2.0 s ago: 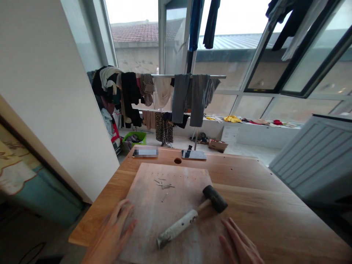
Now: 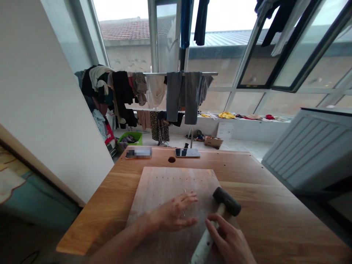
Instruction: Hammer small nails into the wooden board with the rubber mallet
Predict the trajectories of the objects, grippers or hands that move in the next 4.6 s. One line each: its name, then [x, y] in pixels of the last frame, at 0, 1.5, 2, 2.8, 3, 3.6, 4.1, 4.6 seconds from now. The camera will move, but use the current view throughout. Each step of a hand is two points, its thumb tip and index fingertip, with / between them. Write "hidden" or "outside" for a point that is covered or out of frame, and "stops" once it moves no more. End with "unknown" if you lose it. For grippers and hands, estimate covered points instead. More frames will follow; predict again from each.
black rubber mallet with worn white handle: [216, 222] [229, 196] [228, 197] [226, 200] [222, 198] [213, 197] [213, 195] [211, 194]
small metal nail: hidden [197, 172] [203, 174] [203, 178] stops
left hand: [196, 224]/[201, 202] [198, 176]/[201, 173] [196, 180]/[201, 182] [203, 179]/[205, 180] [204, 180]/[205, 180] [204, 181]/[205, 178] [204, 180]/[204, 181] [204, 181]/[205, 181]
right hand: [208, 222]/[205, 224] [224, 220]/[224, 205] unknown

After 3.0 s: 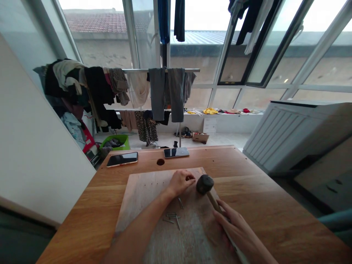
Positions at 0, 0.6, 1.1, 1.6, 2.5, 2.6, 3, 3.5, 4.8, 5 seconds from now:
black rubber mallet with worn white handle: [218, 210] [209, 213] [209, 212] [206, 212] [208, 211] [210, 211] [212, 213] [215, 216] [207, 214] [204, 214]
left hand: [196, 181]/[196, 181] [196, 182]/[196, 179] [196, 182]/[196, 182] [196, 182]/[197, 182] [196, 183]/[196, 182] [198, 185]/[197, 178] [184, 200]/[190, 203] [184, 212]/[184, 217] [188, 181]/[188, 178] [188, 181]/[189, 177]
right hand: [213, 211]/[210, 202] [206, 186]/[206, 187] [208, 189]/[206, 186] [204, 191]/[204, 189] [206, 192]/[206, 189] [207, 190]/[208, 188] [205, 192]/[207, 190] [206, 192]/[208, 190] [202, 193]/[201, 187] [200, 194]/[198, 188]

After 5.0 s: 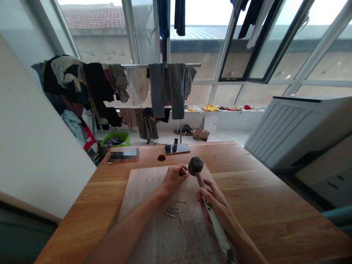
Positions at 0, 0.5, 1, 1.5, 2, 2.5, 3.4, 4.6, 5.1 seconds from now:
black rubber mallet with worn white handle: [207, 203] [205, 204] [211, 201] [222, 214] [223, 216] [223, 217] [196, 203] [211, 215] [217, 222]
small metal nail: [181, 202] [181, 202] [181, 202] [180, 186] [179, 173] [180, 174] [179, 175] hidden [179, 176]
small metal nail: [180, 219] [180, 219] [180, 219] [180, 219] [180, 219] [180, 219] [180, 219] [180, 219] [175, 193]
left hand: [189, 175]/[189, 172] [188, 176]/[191, 170] [189, 179]/[187, 166] [186, 208]/[190, 209] [179, 173]/[182, 171] [180, 175]/[182, 174] [180, 176]/[184, 171] [178, 191]/[184, 184] [183, 226]/[181, 229]
right hand: [201, 187]/[199, 182] [198, 188]/[196, 182] [204, 184]/[204, 179] [213, 198]/[214, 194] [213, 202]/[213, 194] [211, 203]/[211, 200] [188, 187]/[189, 193] [203, 205]/[200, 202] [210, 214]/[205, 205]

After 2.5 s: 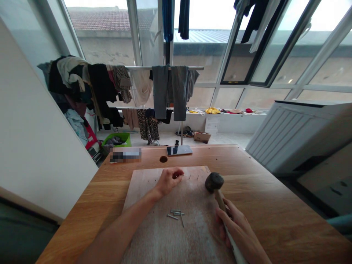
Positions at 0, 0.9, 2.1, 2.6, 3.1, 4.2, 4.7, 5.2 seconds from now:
black rubber mallet with worn white handle: [225, 220] [199, 205] [214, 218] [219, 225] [219, 225] [203, 210] [192, 202] [191, 205]
small metal nail: [183, 221] [183, 221] [183, 221] [178, 195] [174, 176] stops
left hand: [182, 177]/[184, 176] [182, 178]/[186, 173] [181, 193]/[186, 186] [186, 228]/[184, 231] [171, 178]/[175, 179] [175, 179]/[176, 175] stops
right hand: [214, 205]/[213, 203] [191, 189]/[192, 195] [206, 208]/[202, 204] [213, 217]/[207, 208] [213, 217]/[207, 207] [194, 195]/[193, 198] [182, 186]/[183, 189] [181, 191]/[180, 191]

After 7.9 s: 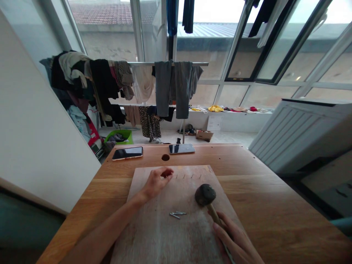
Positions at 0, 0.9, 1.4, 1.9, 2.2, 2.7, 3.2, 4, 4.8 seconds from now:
black rubber mallet with worn white handle: [222, 230] [217, 226] [188, 201] [189, 206] [209, 221] [212, 226] [211, 224] [208, 223] [181, 202]
left hand: [173, 178]/[174, 176] [169, 177]/[171, 176] [169, 178]/[172, 172] [169, 180]/[171, 171] [172, 201]/[176, 197] [183, 221]/[185, 221] [159, 180]/[162, 183] [164, 177]/[165, 174] [163, 178]/[165, 172]
right hand: [215, 223]/[211, 213] [208, 215]/[204, 212] [178, 185]/[177, 188] [179, 190]/[177, 190] [198, 210]/[195, 207] [201, 214]/[197, 209] [201, 212]/[198, 208] [198, 210]/[195, 210] [170, 187]/[168, 188]

